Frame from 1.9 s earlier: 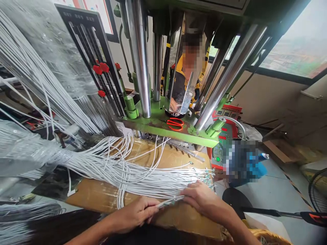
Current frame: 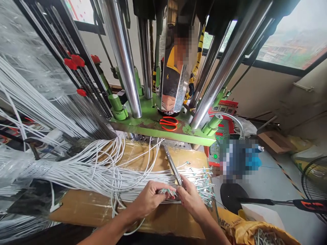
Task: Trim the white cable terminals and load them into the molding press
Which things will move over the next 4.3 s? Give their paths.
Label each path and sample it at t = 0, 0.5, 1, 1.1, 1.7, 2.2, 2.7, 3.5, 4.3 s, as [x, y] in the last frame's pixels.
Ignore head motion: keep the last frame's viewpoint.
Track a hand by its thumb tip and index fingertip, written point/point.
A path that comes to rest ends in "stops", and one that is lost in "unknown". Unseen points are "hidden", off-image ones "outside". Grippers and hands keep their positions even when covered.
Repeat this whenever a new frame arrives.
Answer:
small bunch of white cables: [151, 199] [154, 203] [151, 189] [153, 189] [155, 187] [154, 184] [155, 182] [155, 180] [154, 177]
left hand: [172, 194]/[177, 193] [167, 194]/[180, 192] [168, 175]/[170, 175] [172, 183]/[173, 180] [165, 180]/[173, 182] [167, 174]/[172, 174] [165, 169]/[171, 170] [162, 164]/[167, 159] [164, 161]/[168, 161]

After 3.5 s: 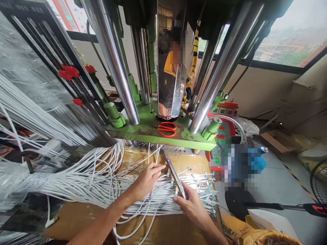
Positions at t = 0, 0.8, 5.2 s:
long steel terminal jig bar: [174, 174] [174, 174] [163, 176]
white cable bunch with molded plugs: [153, 154] [153, 154] [123, 169]
left hand: [161, 171]/[167, 166] [163, 168]/[168, 168] [126, 169]/[134, 175]

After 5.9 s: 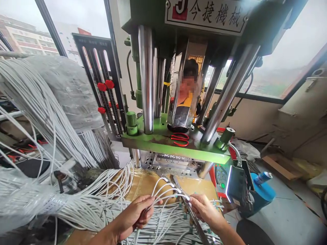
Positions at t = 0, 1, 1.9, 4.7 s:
long steel terminal jig bar: [198, 228] [198, 228] [187, 200] hidden
long steel terminal jig bar: [182, 195] hidden [191, 189] [191, 189]
small bunch of white cables: [168, 219] [168, 219] [165, 219] [167, 174]
white cable bunch with molded plugs: [158, 196] [119, 183] [124, 181] hidden
left hand: [157, 196]/[158, 204] [121, 179]/[124, 183] [173, 201]/[170, 175] [163, 157]/[165, 158]

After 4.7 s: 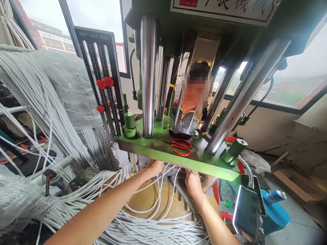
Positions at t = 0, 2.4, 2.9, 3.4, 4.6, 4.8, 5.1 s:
long steel terminal jig bar: [187, 201] [187, 201] [187, 203] [184, 207] [184, 207] [184, 207] [179, 198]
small bunch of white cables: [165, 184] [160, 194] stops
small bunch of white cables: hidden hidden hidden [162, 220] outside outside outside

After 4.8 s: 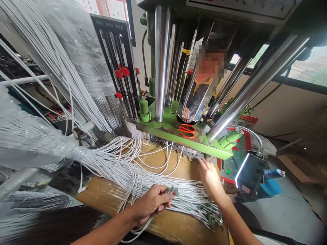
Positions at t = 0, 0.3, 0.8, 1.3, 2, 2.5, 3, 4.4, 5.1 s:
long steel terminal jig bar: [189, 154] [190, 154] [194, 165] [198, 178] [199, 181] [197, 179] [216, 186] [198, 181] [205, 182]
small bunch of white cables: [158, 203] [158, 201] [164, 209] [166, 209] [162, 199] [163, 199] hidden [165, 191] [168, 183]
left hand: [176, 196]/[173, 201] [174, 195]/[175, 196] [175, 206]/[188, 210] [177, 205]/[189, 207] [180, 190]/[182, 191] [172, 194]/[185, 192] unknown

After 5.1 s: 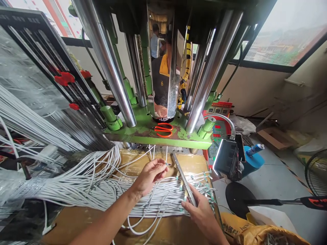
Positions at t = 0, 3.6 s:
long steel terminal jig bar: [184, 180] [176, 173]
small bunch of white cables: [153, 154] [141, 150]
small bunch of white cables: [153, 189] [154, 180]
left hand: [167, 167]/[168, 165] [145, 145]/[151, 148]
right hand: [183, 200]/[181, 186] [171, 145]/[175, 152]

